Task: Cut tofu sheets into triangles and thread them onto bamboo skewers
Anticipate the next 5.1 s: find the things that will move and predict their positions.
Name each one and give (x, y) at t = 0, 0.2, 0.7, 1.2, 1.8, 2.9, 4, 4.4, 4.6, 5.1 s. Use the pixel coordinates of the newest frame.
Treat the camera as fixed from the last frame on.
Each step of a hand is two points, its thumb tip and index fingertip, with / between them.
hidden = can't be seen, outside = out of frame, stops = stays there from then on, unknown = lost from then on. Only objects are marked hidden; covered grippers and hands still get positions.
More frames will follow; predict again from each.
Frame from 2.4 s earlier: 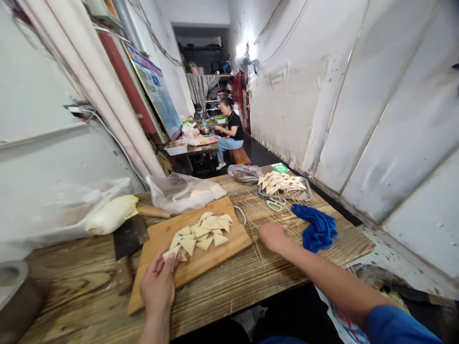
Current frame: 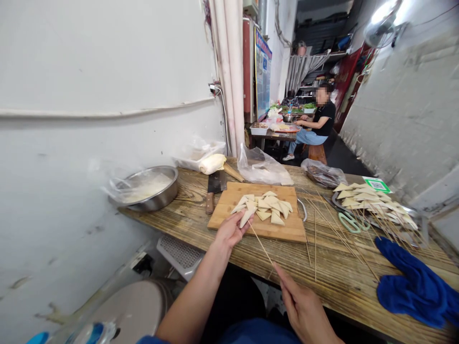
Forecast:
bamboo skewer: (265, 251) (265, 251) (268, 252) (268, 250) (268, 251) (268, 251) (272, 246) (283, 243) (284, 245) (281, 250)
tofu triangle: (247, 217) (247, 218) (258, 221) (260, 222) (262, 224) (261, 225) (271, 234) (281, 235) (283, 237) (278, 243)
left hand: (244, 212)/(247, 210) (245, 211)/(248, 210) (258, 215)/(259, 215) (261, 216)/(261, 218) (264, 218)/(264, 220) (261, 219)/(262, 220) (271, 228)/(273, 231) (257, 215)/(256, 211) (253, 216)/(255, 202) (250, 218)/(255, 209)
right hand: (283, 286)/(274, 263) (284, 287)/(274, 263) (277, 273)/(268, 263) (275, 274)/(269, 258) (273, 275)/(268, 256) (274, 275)/(268, 254) (274, 256)/(270, 246) (284, 246)/(278, 241) (285, 248)/(279, 247) (282, 254)/(276, 253)

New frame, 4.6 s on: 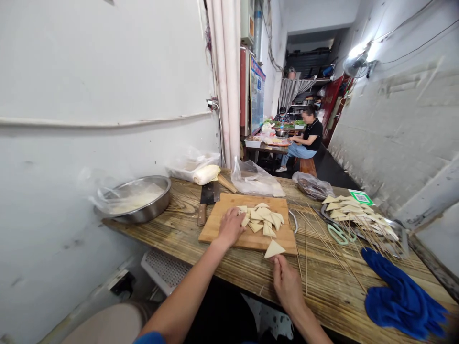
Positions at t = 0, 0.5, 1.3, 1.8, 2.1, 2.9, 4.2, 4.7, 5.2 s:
bamboo skewer: (275, 257) (273, 262) (265, 261) (259, 261) (259, 260) (258, 258) (256, 256) (259, 254) (263, 251)
tofu triangle: (274, 249) (270, 255) (265, 261) (258, 261) (259, 260) (258, 258) (255, 256) (258, 251) (262, 249)
tofu triangle: hidden (246, 225) (247, 223) (244, 226) (245, 227) (246, 227) (251, 229) (255, 238) (258, 237)
left hand: (245, 227)/(247, 214) (242, 230)/(247, 221) (247, 220)/(247, 220) (243, 223)/(243, 223) (243, 224)/(243, 223) (245, 225)/(243, 223) (247, 225)/(248, 225) (254, 232)/(255, 234) (236, 225)/(233, 215)
right hand: (276, 260)/(271, 260) (273, 267)/(268, 266) (269, 273)/(263, 272) (264, 273)/(257, 274) (264, 271)/(257, 273) (263, 270)/(257, 272) (260, 267)/(255, 265) (262, 263)/(257, 261) (266, 260)/(260, 257)

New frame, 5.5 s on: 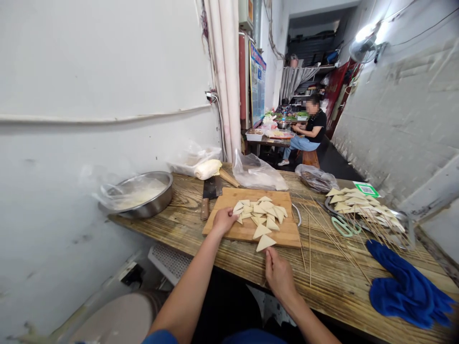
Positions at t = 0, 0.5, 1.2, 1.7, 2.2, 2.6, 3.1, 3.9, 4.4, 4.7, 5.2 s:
bamboo skewer: (266, 245) (264, 245) (256, 248) (256, 247) (257, 247) (258, 247) (260, 246) (261, 245) stops
tofu triangle: (265, 243) (263, 244) (256, 249) (256, 248) (257, 247) (258, 247) (259, 245) (261, 239) (265, 241) (262, 240) (262, 240)
tofu triangle: (261, 230) (259, 231) (249, 237) (249, 237) (250, 237) (253, 235) (254, 234) (255, 227) stops
tofu triangle: (237, 213) (239, 218) (241, 217) (242, 217) (244, 220) (248, 223) (250, 223) (250, 217) stops
left hand: (239, 217)/(238, 216) (241, 223)/(238, 215) (239, 214)/(239, 214) (240, 214)/(241, 214) (245, 216)/(244, 216) (250, 219)/(248, 218) (251, 219)/(251, 219) (262, 233)/(261, 232) (266, 233)/(266, 234) (257, 222)/(259, 221) (256, 221)/(258, 223)
right hand: (269, 253)/(264, 250) (268, 254)/(262, 252) (262, 259)/(255, 256) (263, 259)/(256, 257) (263, 257)/(257, 256) (264, 257)/(259, 255) (265, 256)/(260, 254) (265, 258)/(261, 257) stops

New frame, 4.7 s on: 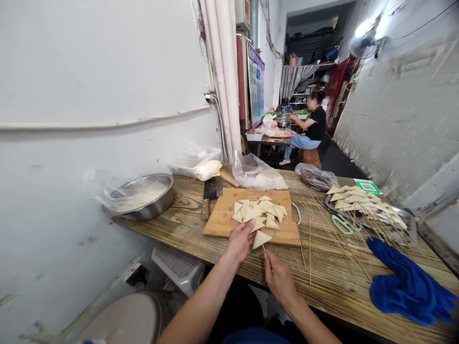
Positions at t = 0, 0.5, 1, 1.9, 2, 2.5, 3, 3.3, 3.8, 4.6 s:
bamboo skewer: (263, 245) (263, 245) (260, 246) (320, 227) (355, 213) (371, 208) hidden hidden hidden hidden
tofu triangle: (261, 239) (261, 239) (258, 241) (317, 222) (350, 206) (361, 202) hidden hidden hidden hidden
tofu triangle: (257, 225) (257, 227) (253, 230) (310, 210) (343, 194) (352, 197) hidden hidden hidden hidden
tofu triangle: (251, 215) (252, 215) (249, 217) (305, 198) (338, 184) (342, 191) hidden hidden hidden hidden
bamboo skewer: hidden hidden hidden hidden hidden (319, 253) (319, 253) (319, 253) (329, 246) (283, 252)
left hand: (256, 221)/(258, 221) (255, 221)/(258, 222) (250, 215)/(251, 214) (229, 218)/(227, 214) (230, 220)/(226, 214) (232, 223)/(228, 214) (234, 223)/(232, 214) (240, 212)/(239, 207) (238, 205)/(241, 202) (235, 210)/(235, 204)
right hand: (266, 257)/(260, 257) (266, 257)/(260, 258) (265, 259)/(259, 259) (328, 243)/(322, 247) (359, 225)/(356, 230) (371, 205)/(376, 211) (327, 243)/(328, 247) (312, 239)/(316, 242) (324, 241)/(327, 242) (279, 254)/(278, 257)

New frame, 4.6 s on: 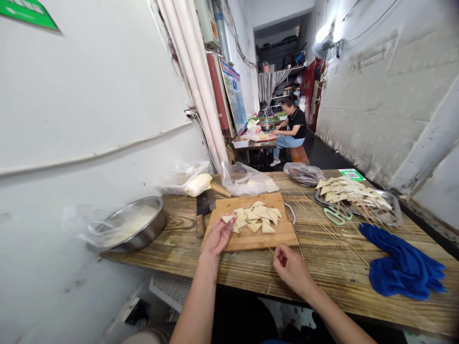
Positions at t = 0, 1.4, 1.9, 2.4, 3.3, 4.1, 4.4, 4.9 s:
bamboo skewer: (277, 256) (254, 248) (254, 249) (254, 252) (253, 254) (256, 252) (258, 254) (263, 254)
tofu triangle: (229, 219) (236, 225) (238, 226) (239, 228) (243, 230) (250, 232) (256, 240) (261, 248)
left hand: (228, 221)/(228, 216) (234, 222)/(237, 221) (236, 222)/(239, 219) (238, 225)/(240, 222) (241, 223)/(245, 224) (248, 227)/(250, 227) (254, 233)/(256, 235) (242, 232)/(243, 233)
right hand: (278, 258)/(277, 261) (267, 261)/(258, 251) (267, 262)/(258, 252) (266, 266)/(257, 255) (263, 263)/(258, 262) (264, 263)/(259, 261) (264, 261)/(260, 260) (266, 257)/(262, 257)

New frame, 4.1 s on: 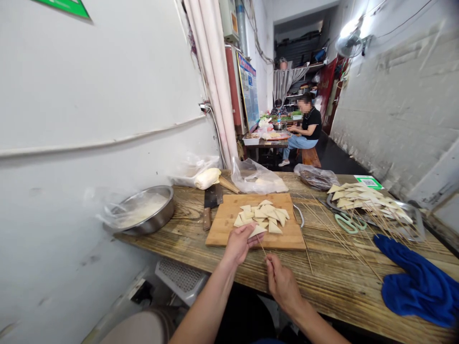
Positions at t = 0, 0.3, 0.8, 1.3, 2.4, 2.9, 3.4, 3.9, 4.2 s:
tofu triangle: (257, 230) (263, 238) (267, 247) (265, 247) (258, 253) stops
tofu triangle: (238, 222) (238, 222) (238, 222) (241, 220) (243, 225) (243, 225) (244, 228) (248, 230) (250, 231)
left hand: (256, 224)/(258, 225) (262, 231)/(263, 234) (249, 230)/(250, 231) (243, 226)/(239, 218) (239, 222)/(241, 221) (240, 222)/(242, 221) (243, 223)/(244, 223) (246, 226)/(248, 225) (249, 227)/(250, 227)

